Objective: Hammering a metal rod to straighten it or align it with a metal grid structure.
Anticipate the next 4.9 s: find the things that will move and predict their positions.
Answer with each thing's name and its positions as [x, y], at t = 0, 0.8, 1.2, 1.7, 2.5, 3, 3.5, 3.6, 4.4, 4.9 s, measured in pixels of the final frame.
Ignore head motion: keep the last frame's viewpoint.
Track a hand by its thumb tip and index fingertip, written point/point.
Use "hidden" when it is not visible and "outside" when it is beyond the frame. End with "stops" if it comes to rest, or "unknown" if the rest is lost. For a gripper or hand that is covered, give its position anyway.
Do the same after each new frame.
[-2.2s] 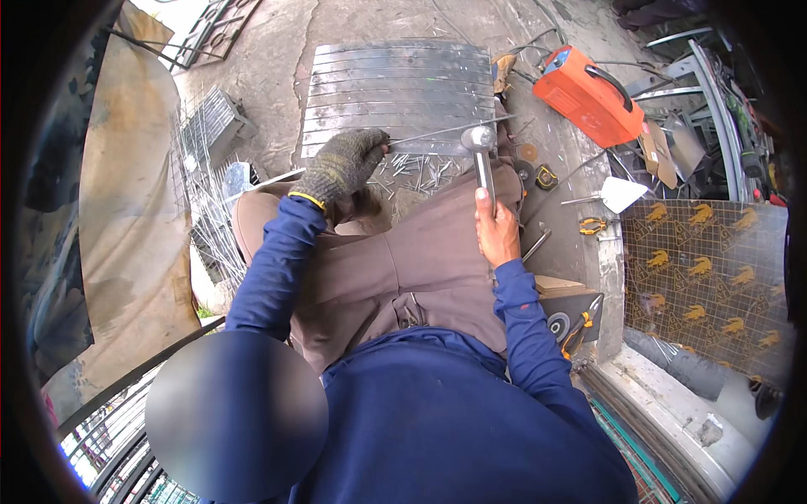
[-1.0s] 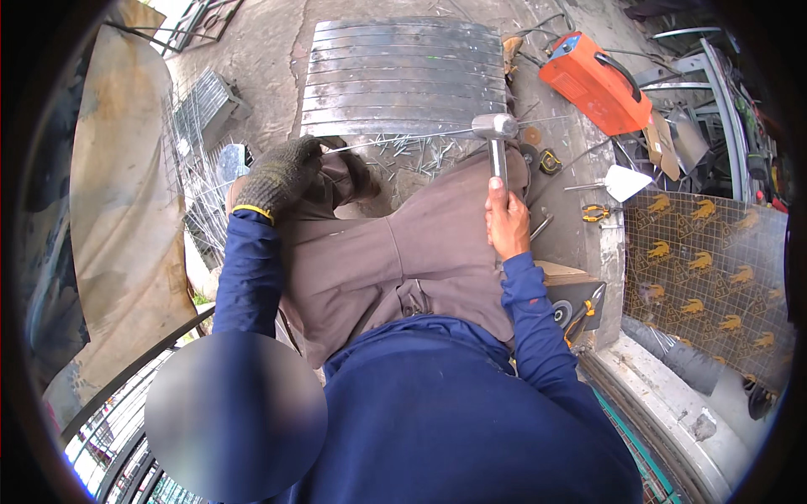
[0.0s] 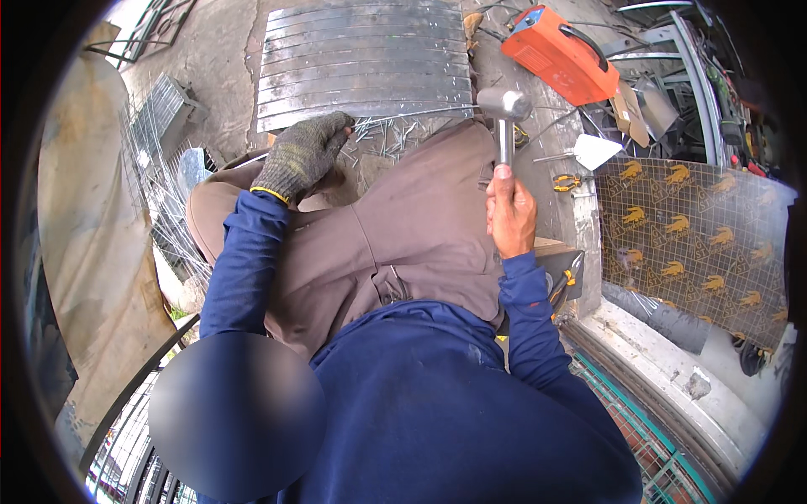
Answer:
steel hammer: [504, 144] [492, 125] [489, 129] [500, 130] [465, 152] [506, 137] [499, 138] [487, 142] [466, 156] [473, 159]
thin metal rod: [385, 117] [381, 117] [382, 119] [385, 120] [377, 121] [380, 119] [380, 120] [387, 118] [376, 119] [368, 123]
left hand: [348, 134]/[345, 127] [346, 133]/[347, 128] [344, 134]/[343, 129] [342, 133]/[341, 126] [327, 133]/[322, 132] [347, 133]/[341, 126] [352, 130]/[342, 131] [352, 131]/[341, 131] [331, 134]/[326, 126] [331, 135]/[320, 132]
right hand: [503, 167]/[491, 196] [486, 151]/[487, 181] [485, 153]/[480, 187] [494, 157]/[485, 186] [461, 174]/[460, 200] [502, 165]/[483, 189] [499, 163]/[480, 185] [493, 164]/[477, 187] [470, 181]/[468, 200] [475, 181]/[466, 203]

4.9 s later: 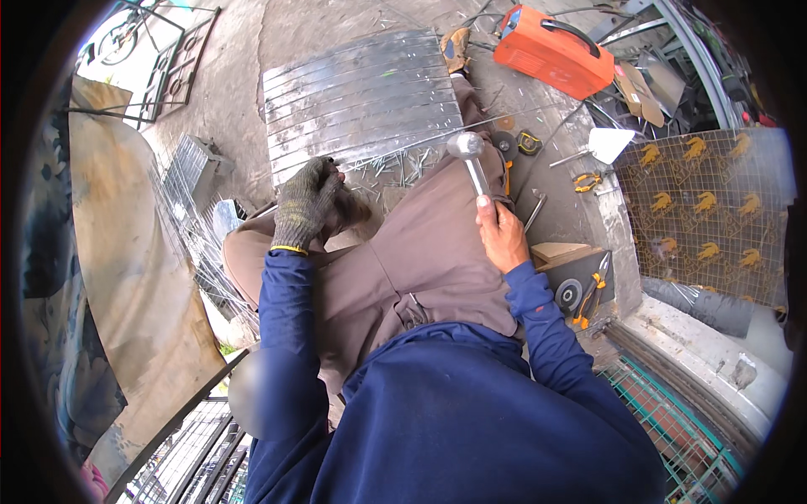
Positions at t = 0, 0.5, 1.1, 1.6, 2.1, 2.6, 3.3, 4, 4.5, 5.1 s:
steel hammer: [478, 178] [482, 177] [493, 148] [477, 160] [505, 154] [477, 152] [492, 150] [495, 138] [481, 149] [483, 144]
left hand: [340, 177]/[331, 175] [343, 179]/[334, 170] [341, 178]/[336, 172] [341, 178]/[336, 172] [336, 171]/[329, 167] [334, 177]/[326, 172] [318, 180]/[313, 177] [309, 182]/[306, 179] [310, 185]/[305, 184] [293, 187]/[291, 183]
right hand: [482, 199]/[480, 221] [487, 197]/[485, 223] [494, 175]/[489, 200] [477, 183]/[483, 208] [509, 176]/[506, 207] [481, 174]/[488, 203] [498, 172]/[495, 202] [497, 164]/[500, 197] [484, 173]/[487, 204] [490, 168]/[490, 197]

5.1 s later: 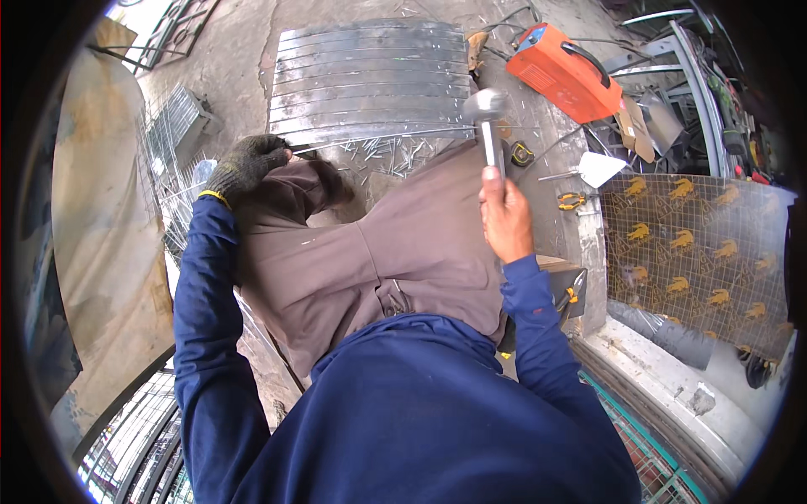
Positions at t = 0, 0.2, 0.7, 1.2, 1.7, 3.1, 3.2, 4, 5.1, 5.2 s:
steel hammer: [492, 146] [506, 141] [519, 136] [504, 139] [520, 133] [486, 151] [494, 147] [493, 152] [488, 156] [485, 159]
thin metal rod: [366, 137] [362, 137] [358, 137] [355, 136] [353, 139] [348, 139] [347, 139] [338, 144] [330, 144] [329, 145]
left hand: [287, 156]/[284, 151] [284, 155]/[281, 149] [277, 156]/[275, 152] [270, 154]/[270, 152] [266, 156]/[265, 155] [249, 161]/[247, 157] [248, 162]/[244, 161] [229, 171]/[225, 175] [207, 181]/[203, 184] [209, 180]/[206, 185]
right hand: [496, 170]/[488, 198] [506, 164]/[495, 194] [510, 163]/[499, 196] [499, 165]/[489, 196] [511, 160]/[495, 190] [484, 172]/[485, 199] [487, 171]/[487, 200] [493, 173]/[492, 204] [481, 179]/[479, 209] [482, 183]/[477, 214]

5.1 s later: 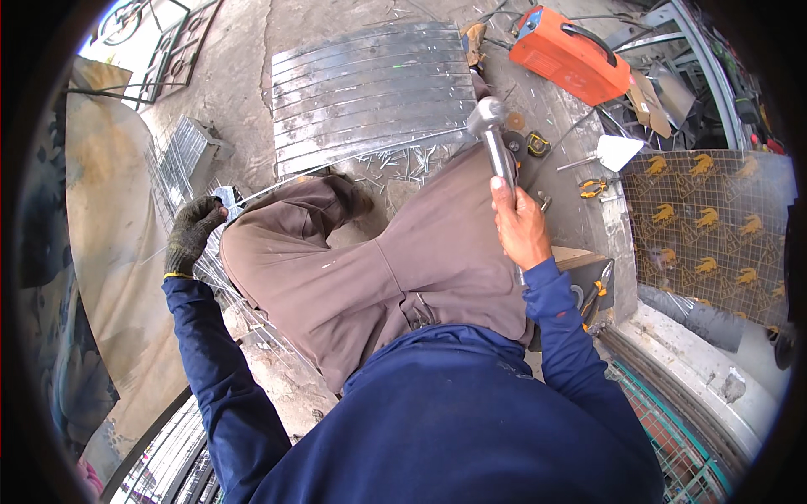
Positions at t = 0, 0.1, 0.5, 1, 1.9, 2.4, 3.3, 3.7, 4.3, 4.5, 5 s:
steel hammer: [499, 156] [497, 160] [497, 191] [506, 198] [503, 153] [495, 157] [498, 153] [493, 161] [514, 160] [517, 154] [504, 152]
thin metal rod: [340, 160] [339, 162] [356, 160] [368, 157] [364, 157] [364, 157] [380, 154] [389, 164] [391, 153] stops
left hand: [223, 212]/[220, 215] [225, 211]/[222, 216] [252, 201]/[252, 202] [266, 195]/[265, 199] [266, 192]/[265, 195] [269, 190]/[266, 197] [307, 180]/[303, 181] [335, 179]/[331, 184] [348, 170]/[339, 175] [355, 169]/[343, 173] [358, 167]/[349, 171]
right hand: [495, 182]/[497, 211] [497, 186]/[496, 217] [497, 213]/[499, 240] [507, 217]/[503, 245] [501, 179]/[504, 211] [492, 185]/[495, 217] [497, 178]/[500, 205] [492, 189]/[499, 214] [512, 186]/[513, 217] [516, 183]/[516, 214] [502, 177]/[505, 202]

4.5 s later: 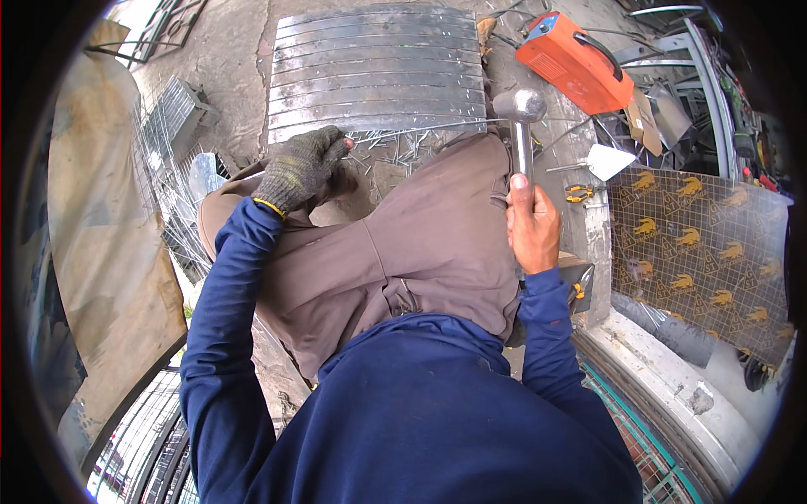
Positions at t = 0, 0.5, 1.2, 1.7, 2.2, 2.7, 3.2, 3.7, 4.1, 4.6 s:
steel hammer: [521, 151] [507, 147] [491, 150] [487, 150] [496, 145] [490, 154] [526, 146] [483, 149] [488, 152] [481, 154]
thin metal rod: [393, 132] [392, 134] [390, 132] [389, 132] [393, 132] [376, 131] [378, 134] [372, 134] [368, 86] [405, 101]
left hand: [351, 145]/[337, 148] [355, 143]/[343, 146] [369, 138]/[354, 141] [386, 134]/[369, 138] [389, 134]/[370, 138] [286, 167]/[289, 154] [305, 161]/[309, 150] [305, 159]/[309, 147] [336, 125]/[341, 122] [381, 91]/[410, 77]
right hand: [517, 179]/[511, 210] [503, 172]/[500, 197] [483, 174]/[490, 200] [479, 176]/[483, 204] [492, 168]/[494, 196] [483, 175]/[481, 193] [511, 171]/[503, 195] [485, 174]/[487, 198] [482, 177]/[486, 203] [475, 176]/[479, 199]

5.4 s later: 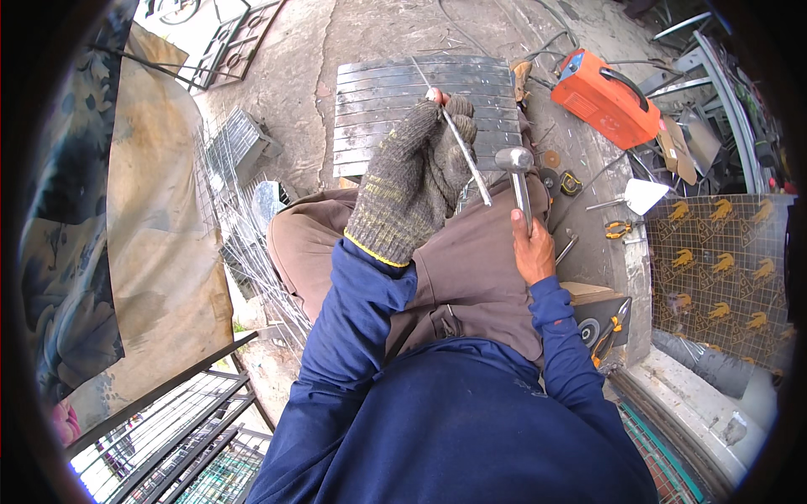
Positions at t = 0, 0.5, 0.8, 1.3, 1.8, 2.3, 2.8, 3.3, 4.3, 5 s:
steel hammer: [521, 193] [521, 194] [520, 194] [516, 194] [513, 194] [512, 192] [516, 193] [517, 191] [551, 216] [591, 178]
thin metal rod: [449, 121] [444, 125] [437, 145] [330, 62] [404, 162] [407, 157] [414, 157] [415, 154] [419, 163] [411, 161]
left hand: [415, 102]/[438, 98] [421, 93]/[438, 103] [412, 125]/[445, 125] [297, 140]/[303, 130] [299, 201]/[301, 192] [321, 180]/[318, 183] [322, 180]/[324, 181] [321, 172]/[321, 174] [316, 170]/[308, 178] [313, 169]/[304, 177]
right hand: [515, 213]/[520, 233] [515, 214]/[520, 235] [515, 213]/[520, 235] [511, 216]/[516, 232] [511, 214]/[516, 232] [509, 214]/[513, 231] [510, 213]/[514, 231] [511, 213]/[515, 235] [546, 230]/[536, 255] [585, 204]/[574, 219]

